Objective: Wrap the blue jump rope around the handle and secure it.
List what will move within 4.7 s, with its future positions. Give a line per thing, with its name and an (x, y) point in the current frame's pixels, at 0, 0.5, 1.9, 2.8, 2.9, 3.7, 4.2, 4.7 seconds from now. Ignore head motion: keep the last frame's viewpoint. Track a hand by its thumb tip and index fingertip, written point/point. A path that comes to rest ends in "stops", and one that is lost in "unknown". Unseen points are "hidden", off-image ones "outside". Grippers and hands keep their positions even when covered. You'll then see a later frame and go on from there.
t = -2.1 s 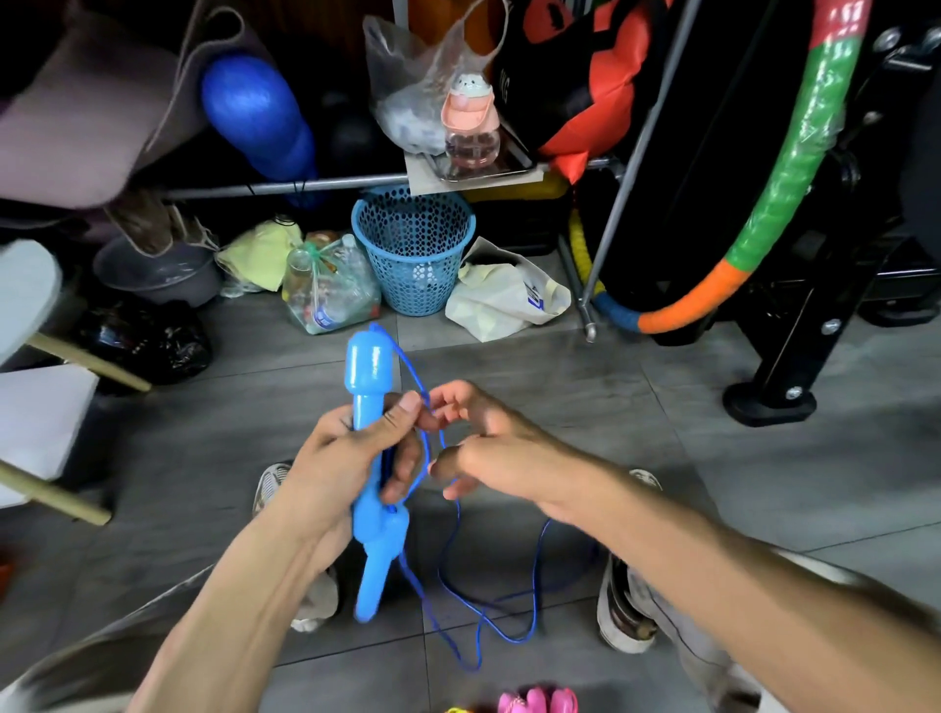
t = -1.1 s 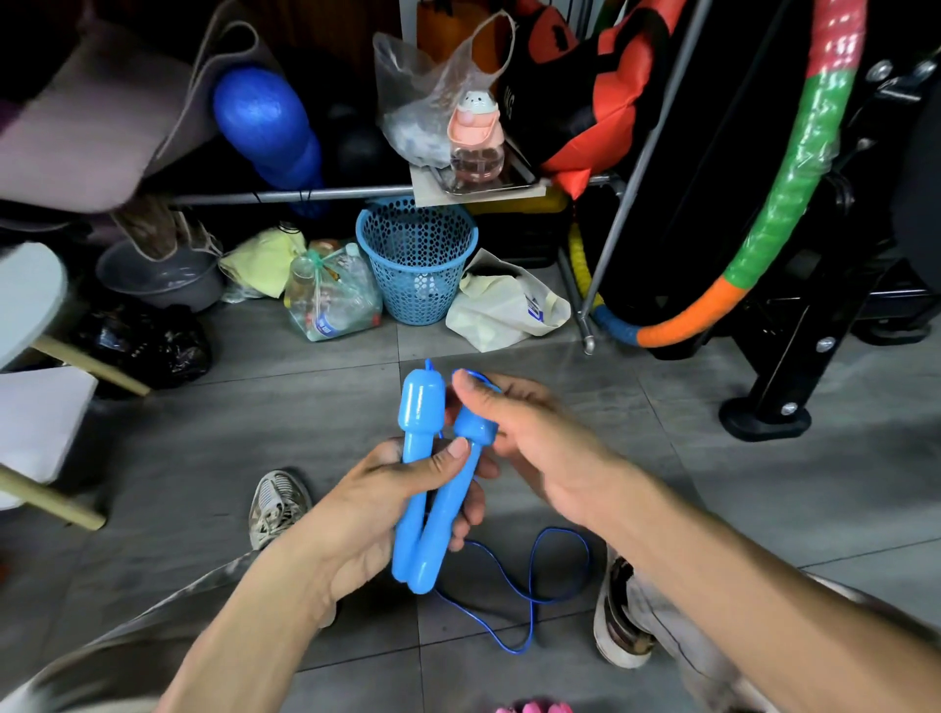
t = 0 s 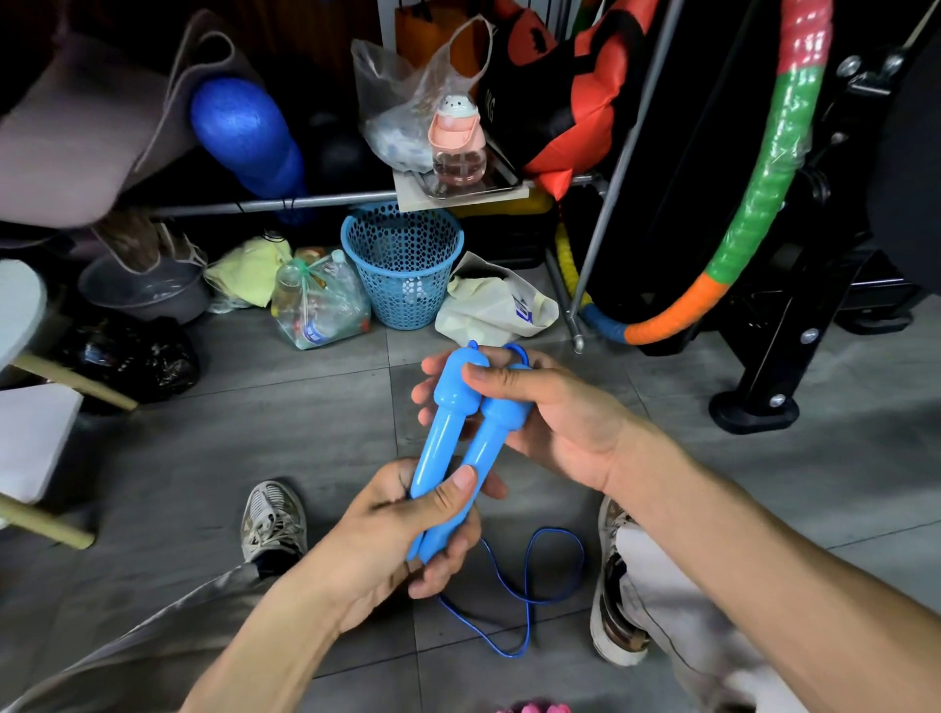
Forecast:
blue jump rope: (459, 441) (435, 426) (484, 501) (435, 401) (431, 399) (466, 458) (520, 506) (403, 376)
left hand: (475, 476)/(498, 498) (439, 441)/(467, 462) (475, 518)/(445, 527) (439, 448)/(436, 388) (430, 444)/(437, 391) (455, 485)/(462, 430) (509, 536)/(514, 512) (407, 422)/(405, 431)
right hand: (458, 368)/(433, 388) (480, 405)/(459, 380) (484, 475)/(497, 450) (492, 342)/(476, 364) (498, 334)/(488, 357) (484, 446)/(484, 456) (488, 464)/(505, 451) (456, 400)/(440, 414)

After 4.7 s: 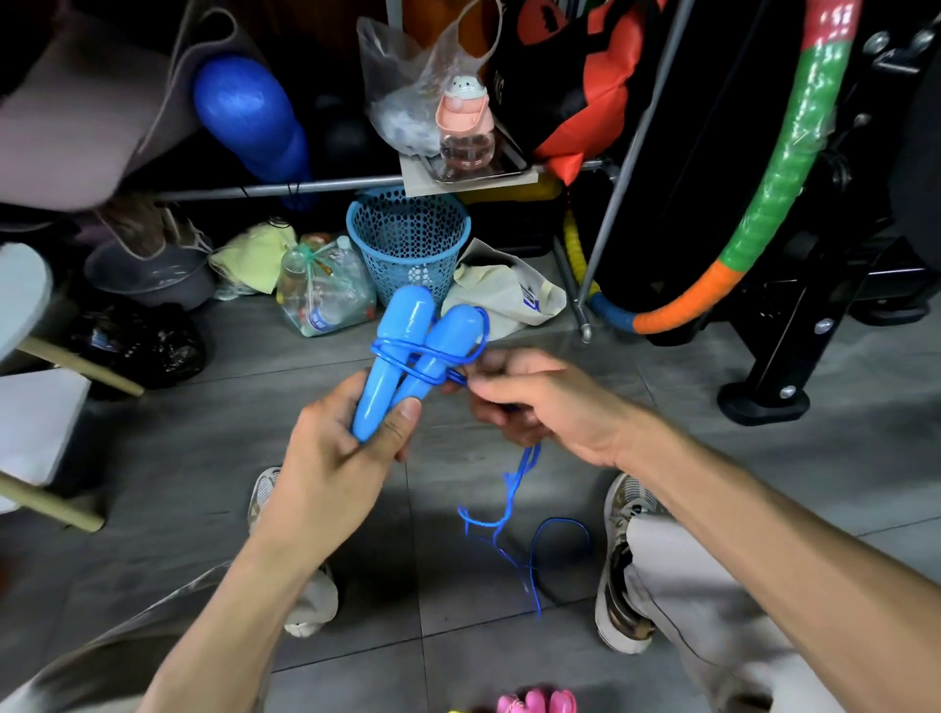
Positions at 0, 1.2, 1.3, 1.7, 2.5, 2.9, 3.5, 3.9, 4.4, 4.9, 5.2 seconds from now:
blue jump rope: (412, 360) (440, 396) (441, 401) (440, 403) (451, 416) (453, 407) (396, 368) (446, 415) (547, 481) (435, 372) (468, 411)
left hand: (416, 407)/(414, 417) (441, 437)/(438, 449) (447, 441)/(447, 444) (450, 446)/(450, 452) (457, 456)/(438, 369) (462, 442)/(457, 371) (392, 397)/(397, 367) (442, 456)/(444, 383) (536, 524)/(521, 487) (438, 418)/(414, 420) (457, 468)/(438, 454)
right hand: (465, 385)/(449, 399) (482, 362)/(481, 352) (481, 363)/(476, 353) (474, 379)/(461, 362) (449, 412)/(456, 356) (469, 349)/(457, 335) (468, 395)/(456, 417) (489, 417)/(502, 430) (502, 426)/(529, 439) (464, 393)/(443, 391) (444, 387)/(456, 416)

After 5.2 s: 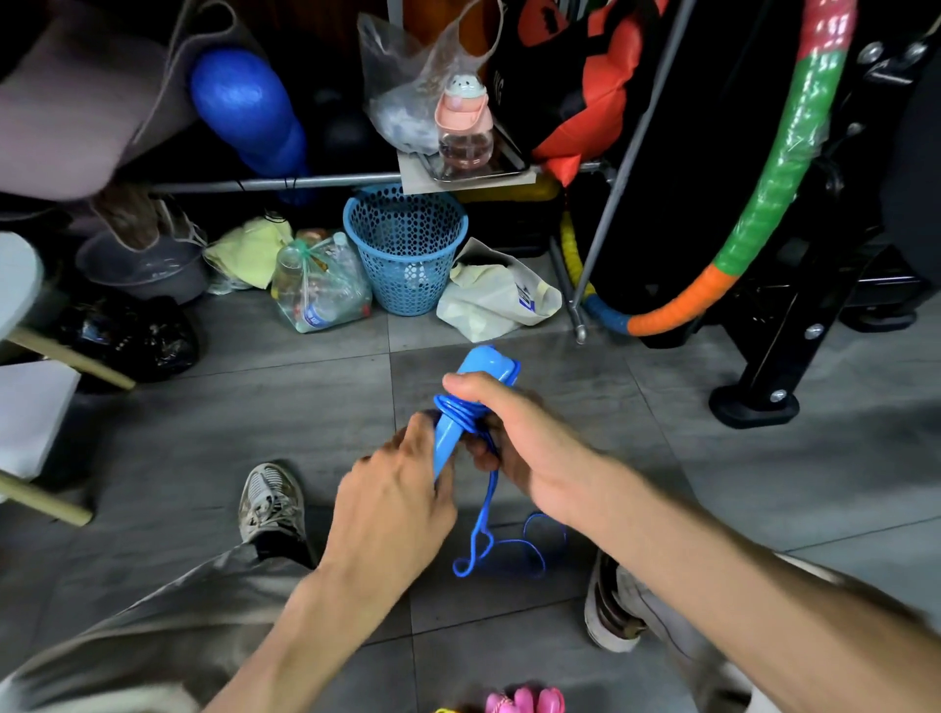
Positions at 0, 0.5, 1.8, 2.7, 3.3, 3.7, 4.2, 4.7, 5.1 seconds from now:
blue jump rope: (463, 409) (473, 413) (541, 509) (436, 363) (426, 374) (464, 426) (546, 503) (449, 376) (441, 379)
left hand: (451, 465)/(433, 451) (467, 446)/(490, 473) (501, 549)/(483, 533) (429, 422)/(446, 434) (427, 416)/(413, 438) (462, 460)/(442, 464) (522, 540)/(489, 533) (450, 436)/(444, 462) (436, 415)/(418, 427)
right hand: (440, 385)/(452, 413) (466, 370)/(448, 396) (481, 497)/(520, 468) (442, 379)/(439, 405) (472, 436)/(478, 451) (483, 431)/(486, 432) (502, 474)/(517, 453) (442, 409)/(444, 418) (458, 421)/(444, 422)

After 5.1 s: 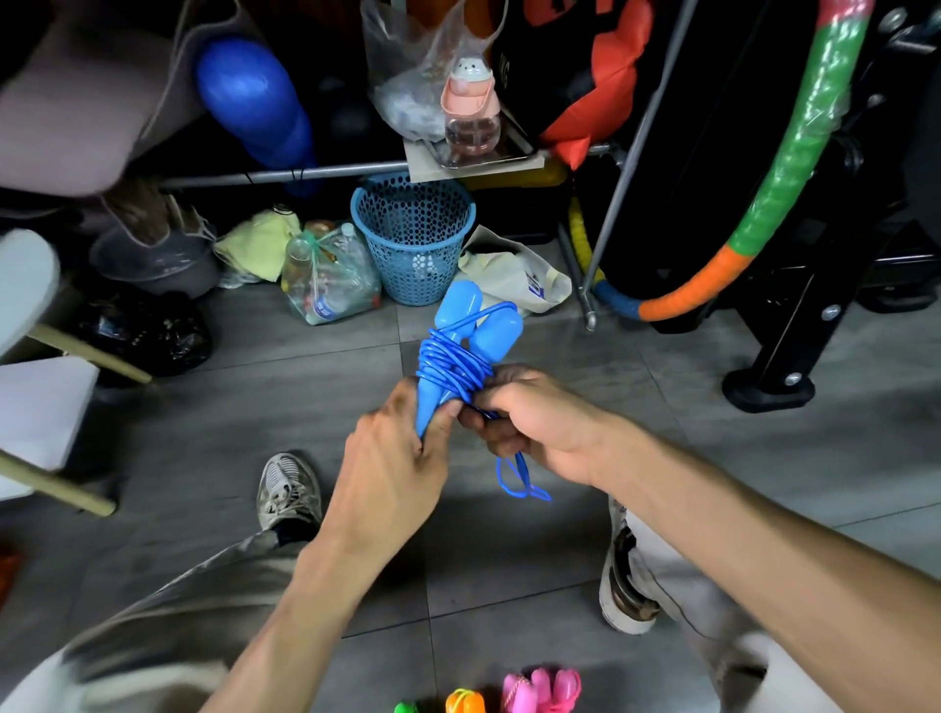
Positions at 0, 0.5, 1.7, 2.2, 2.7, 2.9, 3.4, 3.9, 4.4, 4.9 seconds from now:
blue jump rope: (456, 363) (472, 357) (492, 347) (457, 345) (462, 363) (451, 369) (528, 455) (572, 470) (551, 431) (444, 341)
left hand: (452, 399)/(435, 410) (460, 419)/(434, 420) (475, 411)/(507, 438) (454, 393)/(466, 419) (450, 405)/(444, 419) (442, 408)/(422, 405) (498, 476)/(483, 457) (534, 508)/(530, 483) (517, 470)/(520, 463) (424, 391)/(407, 404)
right hand: (474, 405)/(460, 406) (440, 397)/(452, 406) (493, 377)/(445, 402) (472, 364)/(473, 399) (495, 406)/(496, 419) (510, 424)/(492, 433) (503, 431)/(499, 429) (507, 433)/(512, 430) (528, 390)/(530, 396) (468, 392)/(457, 390)

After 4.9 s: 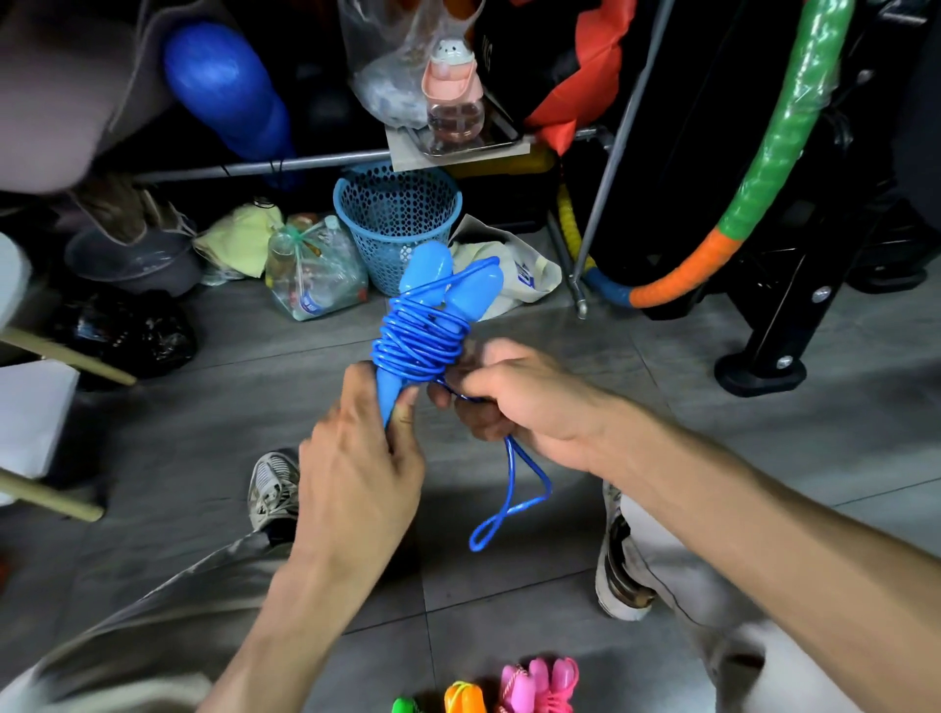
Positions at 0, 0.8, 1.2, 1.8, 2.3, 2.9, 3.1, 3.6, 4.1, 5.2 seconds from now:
blue jump rope: (423, 335) (493, 385) (479, 454) (453, 429) (396, 372) (497, 488) (502, 474) (439, 389) (460, 390) (481, 398)
left hand: (404, 388)/(386, 403) (467, 453)/(445, 405) (456, 513)/(449, 431) (478, 481)/(459, 417) (453, 421)/(417, 356) (451, 514)/(527, 433) (463, 497)/(491, 416) (488, 455)/(458, 403) (507, 484)/(491, 417) (528, 450)/(475, 369)
right hand: (451, 388)/(439, 387) (501, 436)/(517, 398) (497, 449)/(470, 412) (473, 436)/(454, 386) (454, 361)/(444, 368) (527, 437)/(526, 449) (499, 421)/(499, 430) (471, 341)/(478, 342) (483, 327)/(492, 340) (508, 335)/(542, 346)

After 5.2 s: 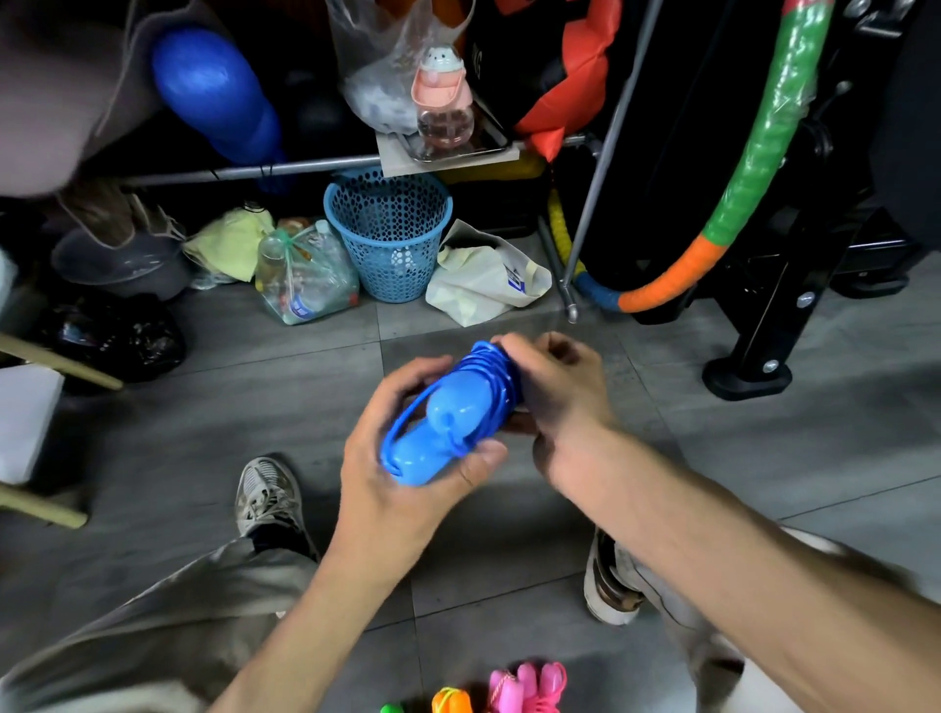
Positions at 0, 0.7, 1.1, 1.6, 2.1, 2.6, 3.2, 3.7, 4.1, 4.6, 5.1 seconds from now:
blue jump rope: (463, 404) (351, 406) (364, 420) (382, 400) (410, 378) (394, 385) (377, 381) (376, 377) (378, 377) (391, 363) (385, 372)
left hand: (508, 456)/(456, 375) (338, 352)/(371, 369) (351, 357)/(342, 363) (364, 356)/(374, 373) (401, 414)/(400, 403) (394, 421)/(401, 411) (391, 407)/(381, 372) (382, 401)/(375, 386) (376, 399)/(380, 388) (381, 385)/(393, 374) (372, 395)/(376, 385)
right hand: (491, 341)/(524, 352) (411, 403)/(416, 397) (399, 419)/(396, 406) (398, 412)/(413, 393) (426, 376)/(432, 363) (415, 395)/(416, 385) (394, 420)/(395, 379) (405, 407)/(399, 374) (410, 406)/(393, 383) (413, 389)/(404, 375) (409, 384)/(398, 375)

